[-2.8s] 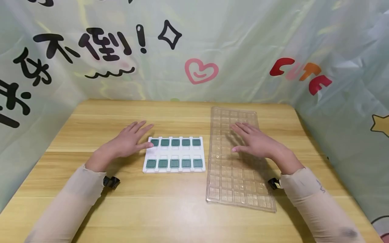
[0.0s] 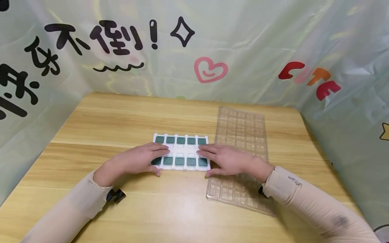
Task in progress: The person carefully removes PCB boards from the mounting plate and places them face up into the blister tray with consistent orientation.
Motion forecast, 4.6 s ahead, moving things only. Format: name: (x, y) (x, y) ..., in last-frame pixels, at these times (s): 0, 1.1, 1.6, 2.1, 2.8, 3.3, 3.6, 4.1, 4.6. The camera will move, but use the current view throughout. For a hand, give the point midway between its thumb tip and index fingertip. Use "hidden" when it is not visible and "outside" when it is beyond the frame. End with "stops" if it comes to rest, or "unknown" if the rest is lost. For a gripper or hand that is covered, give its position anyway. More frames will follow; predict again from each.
white plastic mounting plate: (181, 151) (180, 150) (178, 148) (174, 146) (173, 145) (173, 146) (171, 143) (167, 140) (167, 140)
small green PCB board: (160, 140) (160, 138) (158, 136) (155, 134) (153, 133) (153, 134) (152, 131) (148, 128) (148, 128)
left hand: (168, 163) (167, 159) (164, 157) (161, 155) (159, 154) (159, 154) (157, 151) (154, 148) (153, 148)
right hand: (205, 164) (204, 162) (201, 161) (198, 159) (196, 158) (196, 158) (194, 156) (189, 152) (201, 155)

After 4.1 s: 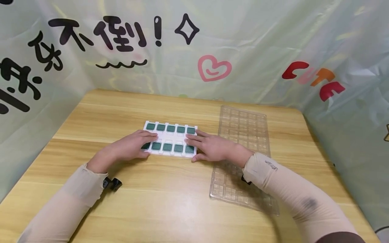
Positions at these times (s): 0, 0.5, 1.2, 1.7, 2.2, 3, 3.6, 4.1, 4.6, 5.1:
left hand: (156, 146) (156, 146) (156, 146) (154, 145) (155, 146) (165, 149) (174, 155) (189, 163) (204, 171) (214, 178)
right hand: (192, 151) (203, 153) (217, 168) (223, 169) (220, 162) (215, 156) (215, 153) (216, 149) (221, 145) (231, 149)

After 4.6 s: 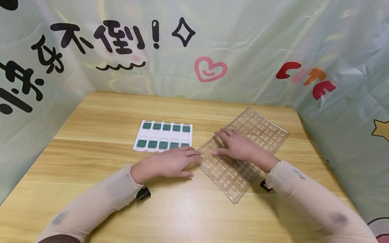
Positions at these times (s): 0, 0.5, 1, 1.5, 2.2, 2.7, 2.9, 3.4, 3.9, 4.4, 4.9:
clear plastic blister tray: (242, 150) (242, 149) (243, 149) (245, 151) (247, 151) (248, 151) (249, 151) (252, 151) (255, 151) (256, 152) (256, 154)
left hand: (202, 168) (211, 174) (211, 175) (215, 175) (223, 171) (225, 171) unknown
right hand: (218, 143) (227, 146) (236, 150) (238, 151) unknown

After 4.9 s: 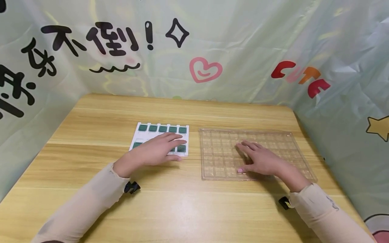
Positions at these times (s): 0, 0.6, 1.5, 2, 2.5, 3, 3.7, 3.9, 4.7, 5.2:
left hand: (187, 151) (169, 146) (153, 145) (152, 147) stops
right hand: (241, 157) (223, 150) (194, 147) (191, 152) (199, 151) (225, 151) (237, 158) unknown

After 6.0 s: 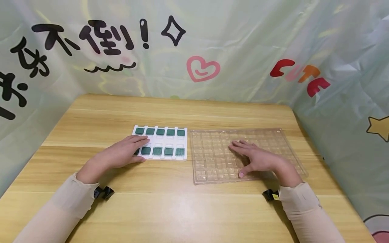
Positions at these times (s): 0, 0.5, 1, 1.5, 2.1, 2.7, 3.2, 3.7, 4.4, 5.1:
small green PCB board: (139, 131) (139, 132) (139, 132) (139, 132) (139, 132) (138, 132) (138, 132) (137, 131) (146, 125) (166, 124)
left hand: (149, 150) (149, 150) (145, 137) (142, 132) (144, 133) (144, 132) (144, 132) (143, 131) (150, 127) (172, 126)

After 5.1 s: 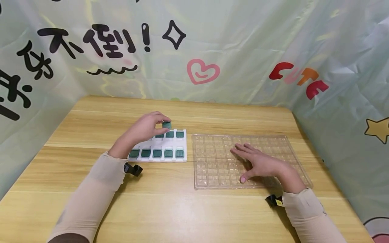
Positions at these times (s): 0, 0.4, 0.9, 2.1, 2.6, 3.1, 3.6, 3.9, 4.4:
small green PCB board: (167, 125) (176, 126) (186, 127) (199, 135) (200, 138) stops
left hand: (172, 127) (181, 128) (192, 130) (206, 136) (207, 139) stops

